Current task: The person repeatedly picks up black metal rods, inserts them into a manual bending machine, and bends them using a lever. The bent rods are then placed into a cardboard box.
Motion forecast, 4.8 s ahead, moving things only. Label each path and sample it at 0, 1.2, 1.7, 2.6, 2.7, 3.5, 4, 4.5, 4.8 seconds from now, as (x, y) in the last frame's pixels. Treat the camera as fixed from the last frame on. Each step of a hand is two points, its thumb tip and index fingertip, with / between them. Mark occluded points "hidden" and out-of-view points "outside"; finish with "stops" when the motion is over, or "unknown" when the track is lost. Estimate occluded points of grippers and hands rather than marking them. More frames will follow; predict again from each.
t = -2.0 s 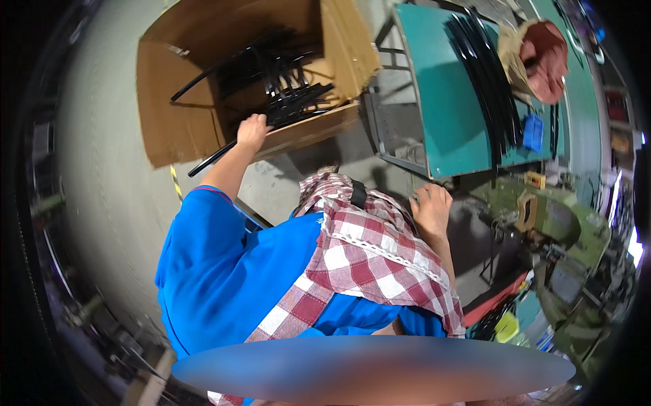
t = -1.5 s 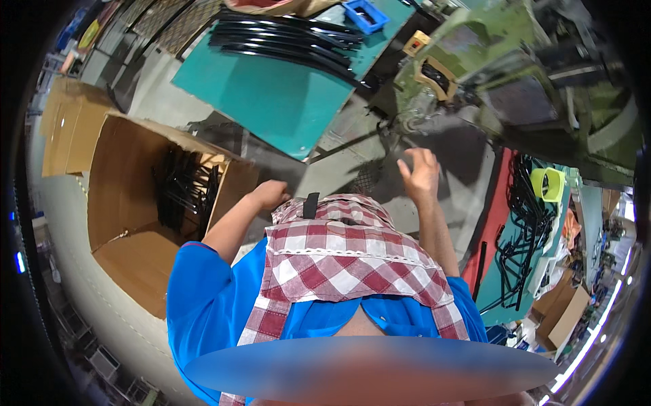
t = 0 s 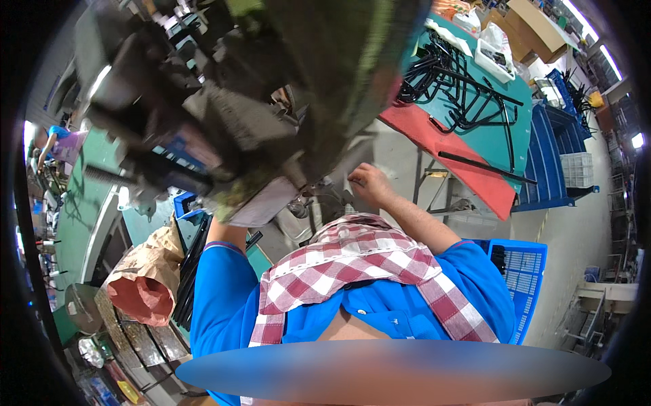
thin black U-shaped rod: hidden (453, 52) (291, 208) (301, 189) (302, 189) (292, 196) (282, 211) (286, 212) (287, 212)
curved black metal tube: (200, 254) (200, 254) (200, 254) (200, 254) (196, 276) (192, 258) (211, 246) (221, 232) (221, 231)
left hand: (240, 156)/(243, 153) (255, 219)/(255, 226) (283, 207)/(285, 207) (263, 230)/(254, 225) (242, 250)/(238, 244) (291, 222)/(282, 210) (274, 222)/(270, 222) (276, 208)/(273, 201) (276, 210)/(275, 216)
right hand: (353, 185)/(352, 181) (441, 52)/(443, 38) (294, 212)/(294, 206) (305, 195)/(307, 193) (307, 195)/(309, 193) (311, 211)/(294, 200) (339, 170)/(332, 158) stops

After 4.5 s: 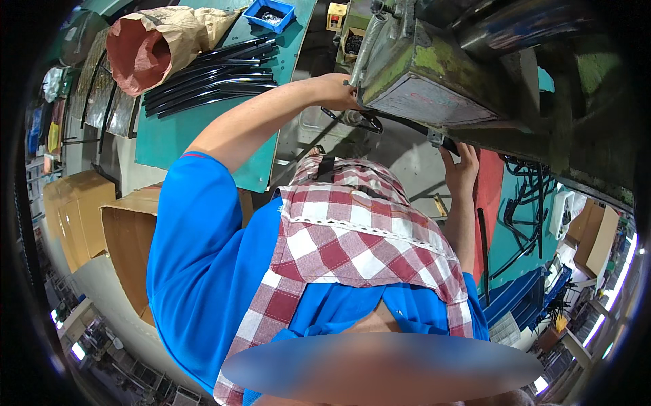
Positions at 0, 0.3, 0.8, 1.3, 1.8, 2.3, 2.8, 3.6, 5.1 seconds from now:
curved black metal tube: (363, 109) (361, 107) (353, 117) (371, 121) (372, 119) (367, 118) (370, 134) (352, 120) (391, 123)
left hand: (363, 110)/(363, 99) (360, 112)/(351, 114) (381, 97)/(373, 91) (389, 55)/(388, 55) (391, 58)/(390, 58) (390, 56)/(392, 52) (400, 127)/(403, 120) (388, 119)/(386, 115) (396, 139)/(385, 125)
right hand: (444, 150)/(452, 138) (436, 150)/(444, 138) (390, 130)/(405, 131) (401, 141)/(405, 134) (406, 146)/(409, 139) (413, 142)/(425, 132) (423, 157)/(433, 141) (390, 125)/(396, 111) (458, 151)/(484, 144)

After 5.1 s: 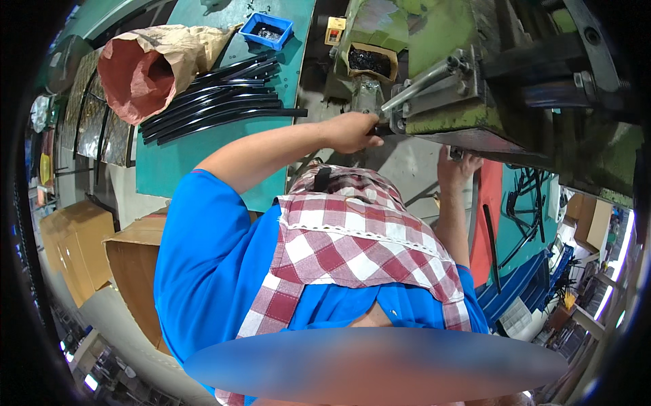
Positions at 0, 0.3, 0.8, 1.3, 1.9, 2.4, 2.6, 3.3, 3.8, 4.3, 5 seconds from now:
thin black U-shaped rod: hidden hidden (413, 168) (424, 163) (390, 168) (357, 152) (353, 148) (343, 150) (340, 149) (341, 151) (367, 137)
curved black metal tube: (374, 130) (372, 149) (341, 161) (343, 165) hidden hidden hidden hidden hidden hidden hidden
left hand: (382, 144)/(370, 131) (396, 161)/(382, 150) (360, 153)/(347, 162) (344, 151)/(338, 147) (368, 64)/(366, 64) (360, 61)/(359, 61) (358, 60)/(357, 60) (353, 57)/(352, 57) (364, 120)/(366, 114) (362, 127)/(346, 123) (372, 121)/(369, 120)
right hand: (444, 147)/(468, 137) (460, 161)/(491, 162) (469, 193)/(456, 190) (468, 183)/(471, 180) (425, 200)/(433, 190) (397, 175)/(409, 160) (390, 168)/(402, 151) (393, 166)/(404, 146) (390, 155)/(390, 142) (384, 145)/(386, 130) (387, 135)/(394, 115)

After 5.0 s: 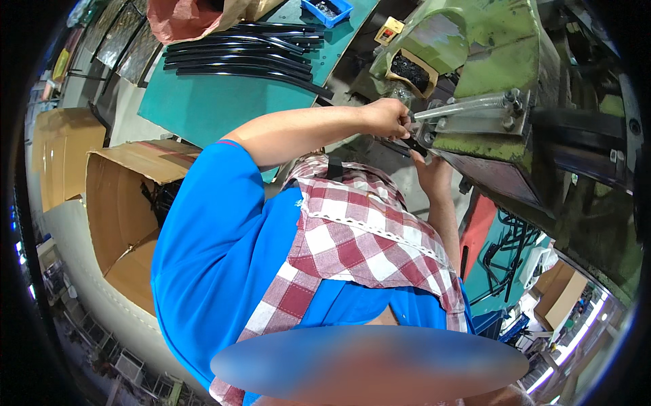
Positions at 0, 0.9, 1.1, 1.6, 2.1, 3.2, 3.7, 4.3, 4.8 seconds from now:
thin black U-shaped rod: (393, 147) (363, 137) (363, 135) (405, 142) (392, 142) (336, 126) (334, 136) (329, 132) (338, 134)
curved black metal tube: (259, 74) (263, 74) (264, 78) (330, 122) (371, 135) (384, 120) (377, 119) (384, 126) (376, 128)
left hand: (404, 134)/(402, 133) (303, 92)/(303, 90) (294, 90)/(298, 85) (350, 142)/(360, 130) (362, 136)/(361, 132) (392, 127)/(384, 121) (388, 131)/(375, 127) (388, 132)/(376, 126) (397, 139)/(390, 130)
right hand: (411, 153)/(425, 138) (419, 160)/(425, 150) (419, 159)/(426, 149) (393, 177)/(402, 155) (432, 190)/(443, 179) (462, 174)/(463, 171) (450, 176)/(452, 173) (451, 168)/(461, 160) (455, 177)/(469, 161)

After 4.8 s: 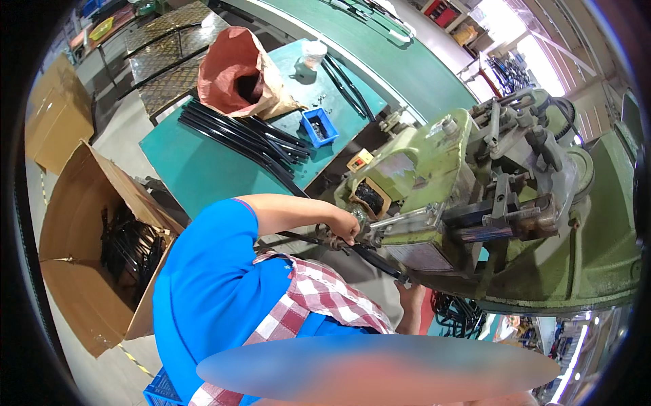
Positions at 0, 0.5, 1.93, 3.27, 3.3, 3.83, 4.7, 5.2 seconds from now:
thin black U-shaped rod: (302, 238) (307, 247) (301, 234) (329, 245) (329, 245) (325, 241) (323, 248) (321, 253)
curved black metal tube: (341, 231) (340, 233) (338, 229) (334, 231) (335, 231) (325, 231) (325, 235) (326, 248)
left hand: (352, 247)/(346, 240) (352, 246)/(343, 240) (347, 238)/(335, 230) (372, 203)/(373, 203) (374, 200)/(374, 201) (367, 200)/(366, 200) (365, 199)/(364, 199) (363, 196)/(363, 195)
right hand: (397, 283)/(410, 270) (396, 282)/(410, 272) (393, 280)/(406, 267) (358, 258)/(363, 247) (358, 257)/(364, 246) (352, 261)/(358, 252) (357, 263)/(367, 254) (355, 278)/(364, 269)

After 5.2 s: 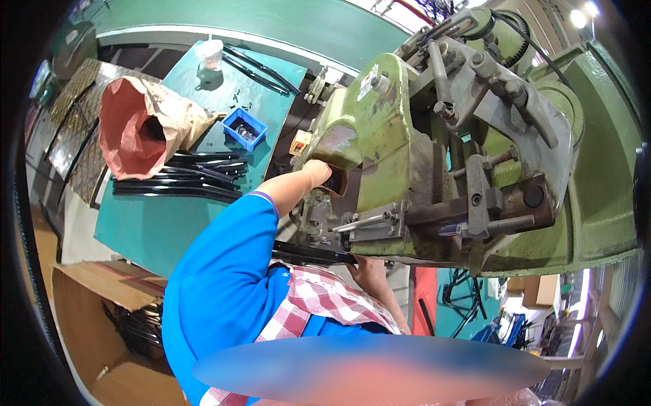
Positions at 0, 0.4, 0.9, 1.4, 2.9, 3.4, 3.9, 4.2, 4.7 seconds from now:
curved black metal tube: (307, 252) (315, 261) (309, 256) (308, 257) (309, 262) (303, 257) (304, 264) (300, 259) (294, 247)
left hand: (321, 177)/(320, 176) (319, 177)/(317, 178) (319, 178)/(318, 176) (318, 177)/(318, 175) (327, 180)/(326, 180) (323, 176)/(321, 176) (328, 207)/(329, 204) (326, 229)/(332, 222) (327, 241)/(323, 230)
right hand: (348, 268)/(352, 256) (357, 269)/(356, 256) (352, 267)/(356, 251) (349, 266)/(353, 256) (350, 273)/(353, 261) (350, 269)/(355, 258) (354, 265)/(352, 255) (355, 265)/(353, 254) (336, 249)/(337, 232)

